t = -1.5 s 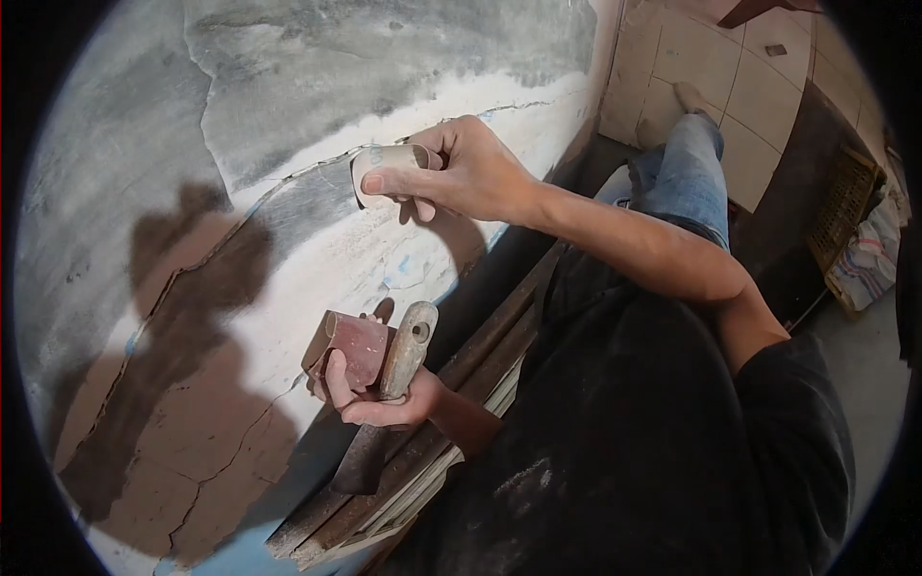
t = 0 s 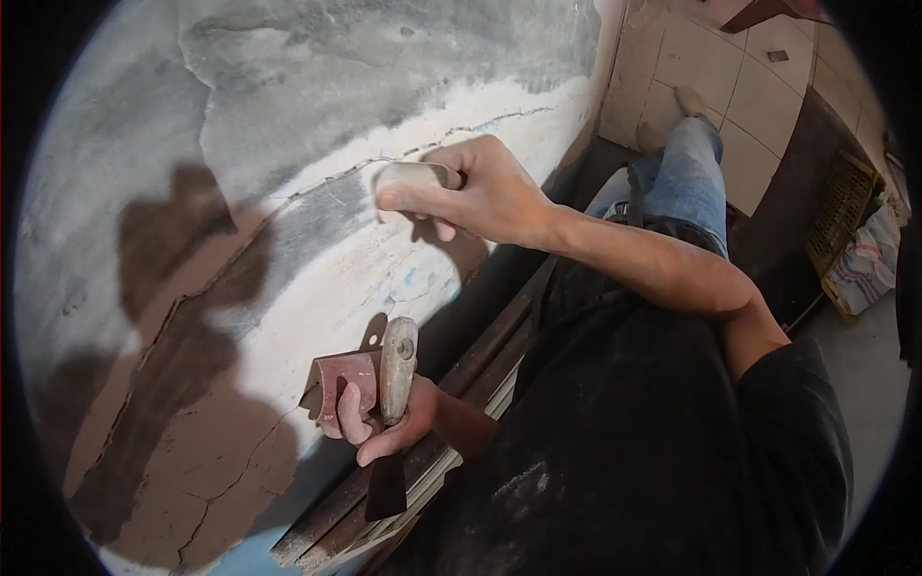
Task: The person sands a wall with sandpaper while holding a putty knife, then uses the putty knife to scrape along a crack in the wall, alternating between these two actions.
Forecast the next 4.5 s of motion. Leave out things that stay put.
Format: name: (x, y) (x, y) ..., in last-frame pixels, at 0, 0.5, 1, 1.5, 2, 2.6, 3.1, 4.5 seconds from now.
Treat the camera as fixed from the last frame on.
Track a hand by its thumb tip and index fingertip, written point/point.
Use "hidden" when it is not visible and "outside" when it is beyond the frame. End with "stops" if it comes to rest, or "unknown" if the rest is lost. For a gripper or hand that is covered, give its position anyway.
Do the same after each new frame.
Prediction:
folded pale sandpaper: (409, 181) (408, 171) (384, 177) (403, 173) (351, 203) (405, 191) (393, 204) (399, 188)
wooden-handled putty knife: (393, 410) (392, 410) (390, 403) (390, 399) (390, 395) stops
left hand: (367, 463)/(340, 381) (374, 468)/(339, 379) (369, 459)/(345, 382) (371, 452)/(341, 380) (380, 451)/(348, 377) stops
right hand: (387, 207)/(425, 216) (387, 197)/(438, 210) (357, 208)/(439, 208) (378, 199)/(458, 198) (337, 238)/(432, 216) (380, 224)/(440, 225) (365, 232)/(447, 233) (377, 219)/(441, 230)

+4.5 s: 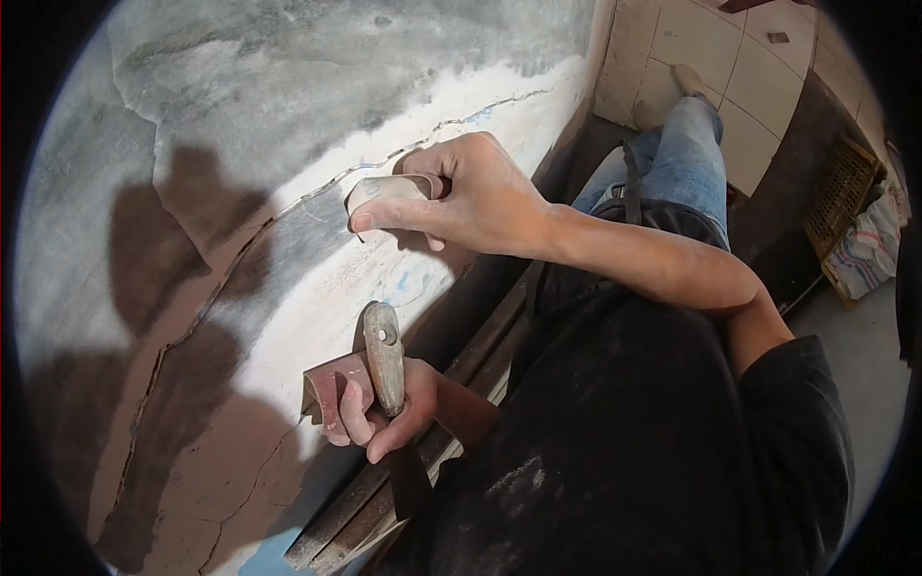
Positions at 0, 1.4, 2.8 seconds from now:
folded pale sandpaper: (386, 193) (397, 172) (398, 158)
right hand: (363, 230)/(434, 234) (362, 206)/(409, 214) (363, 202)/(423, 192)

